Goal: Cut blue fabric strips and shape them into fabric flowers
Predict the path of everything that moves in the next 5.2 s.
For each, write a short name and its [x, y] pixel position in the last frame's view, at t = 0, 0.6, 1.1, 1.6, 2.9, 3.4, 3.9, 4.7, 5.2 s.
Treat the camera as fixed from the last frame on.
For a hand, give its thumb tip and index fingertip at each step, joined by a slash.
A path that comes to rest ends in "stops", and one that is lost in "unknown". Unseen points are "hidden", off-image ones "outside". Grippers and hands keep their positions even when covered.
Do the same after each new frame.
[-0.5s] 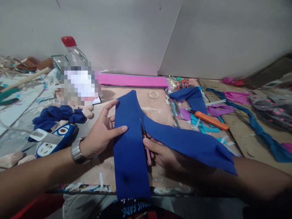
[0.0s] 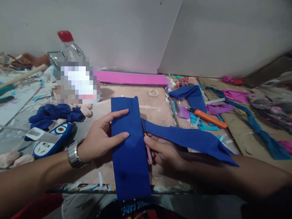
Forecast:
straight blue fabric strip: [130, 146] [130, 146] [131, 150] [132, 152] [132, 154] stops
uneven blue fabric piece: [193, 140] [192, 138] [193, 138] [193, 137] [187, 132] stops
pink-handled thread snips: [147, 142] [147, 141] [148, 141] [148, 141] [148, 141] [148, 142] [149, 139] [150, 138] [150, 136]
left hand: [130, 134]/[129, 111] [130, 135]/[126, 109] [132, 140]/[128, 110] [133, 143]/[129, 112] [135, 145]/[131, 114] [134, 146]/[132, 115] [134, 151]/[135, 118] [135, 154]/[137, 120] [135, 155]/[137, 123]
right hand: [142, 135]/[141, 149] [143, 136]/[137, 140] [143, 134]/[138, 141] [143, 134]/[135, 136] [144, 135]/[140, 140] [143, 134]/[141, 141] [145, 132]/[142, 139] [147, 130]/[145, 140] [147, 130]/[145, 135]

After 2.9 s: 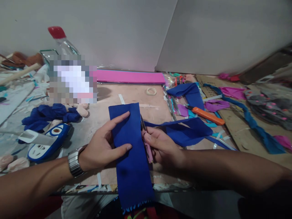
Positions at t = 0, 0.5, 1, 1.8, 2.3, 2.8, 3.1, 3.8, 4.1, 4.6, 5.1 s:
straight blue fabric strip: [131, 153] [131, 154] [131, 156] [132, 155] [132, 154] [129, 153] [126, 153] [121, 152] [118, 151] [121, 147] hidden
uneven blue fabric piece: [186, 131] [186, 131] [186, 131] [186, 131] [186, 131] [186, 131] [186, 131] [186, 131] [186, 131] [186, 131] [166, 134]
pink-handled thread snips: [146, 140] [146, 141] [147, 138] [149, 136] [148, 134] [148, 133] [147, 133] [147, 132] [146, 130] [141, 128] outside
left hand: [133, 145]/[129, 113] [132, 146]/[130, 114] [133, 151]/[133, 117] [133, 154]/[135, 119] [133, 154]/[135, 122] [132, 150]/[135, 122] [131, 144]/[133, 122] [128, 138]/[131, 123] [123, 128]/[125, 116] [103, 114]/[103, 94] [134, 165]/[141, 151]
right hand: [142, 134]/[139, 139] [141, 133]/[139, 140] [143, 131]/[141, 138] [145, 129]/[143, 139] [145, 128]/[143, 134] [145, 128]/[143, 133] [144, 128]/[143, 132] [144, 127]/[144, 133] [144, 125]/[139, 130] [126, 137]/[136, 133] outside

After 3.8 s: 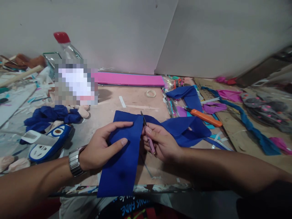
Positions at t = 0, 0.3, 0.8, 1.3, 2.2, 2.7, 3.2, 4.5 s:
straight blue fabric strip: [121, 152] [119, 151] [122, 147] outside [129, 76] stops
uneven blue fabric piece: [185, 130] [185, 130] [185, 130] [167, 131] [153, 124] [140, 130] [119, 119] [86, 117]
pink-handled thread snips: [147, 133] [146, 130] [143, 127] outside [149, 90] [151, 96] [152, 99] [152, 99]
left hand: [128, 139]/[131, 124] [123, 129]/[125, 118] [104, 116]/[105, 97] [134, 166]/[141, 152] [114, 126]/[114, 128] [76, 111]/[76, 112] [45, 86]/[52, 89] [39, 79]/[22, 85]
right hand: [144, 128]/[143, 134] [144, 126]/[139, 131] [127, 137]/[136, 134] outside [146, 94]/[145, 88] [148, 99]/[148, 93] [136, 133]/[132, 124] [143, 123]/[142, 117]

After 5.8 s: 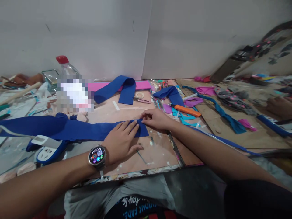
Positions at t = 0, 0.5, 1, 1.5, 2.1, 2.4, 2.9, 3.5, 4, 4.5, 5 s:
right hand: [142, 122]/[140, 120] [141, 122]/[141, 122] [140, 122]/[137, 122] [139, 124]/[137, 124] [139, 125]/[135, 125] stops

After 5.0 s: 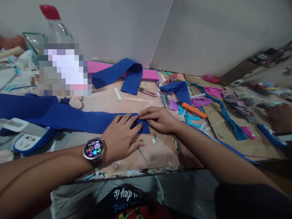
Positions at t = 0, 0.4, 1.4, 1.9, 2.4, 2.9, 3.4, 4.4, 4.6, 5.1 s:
right hand: [147, 119]/[138, 121] [148, 120]/[137, 121] [149, 121]/[137, 121] [148, 121]/[136, 118] [148, 122]/[136, 117] [145, 122]/[136, 115] [143, 118]/[139, 118] [142, 119]/[137, 119] stops

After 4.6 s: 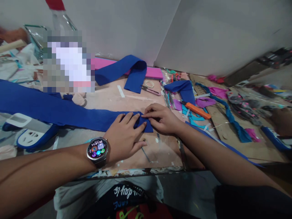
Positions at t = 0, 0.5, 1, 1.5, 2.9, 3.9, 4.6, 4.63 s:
left hand: [148, 142]/[146, 123] [147, 142]/[145, 123] [148, 142]/[146, 123] [149, 142]/[145, 120] [148, 144]/[147, 123] [148, 144]/[146, 124] [149, 142]/[141, 118] [149, 142]/[141, 118]
right hand: [149, 119]/[140, 118] [149, 120]/[139, 119] [151, 120]/[141, 119] [154, 119]/[145, 113] [151, 122]/[142, 114] [151, 121]/[141, 121] stops

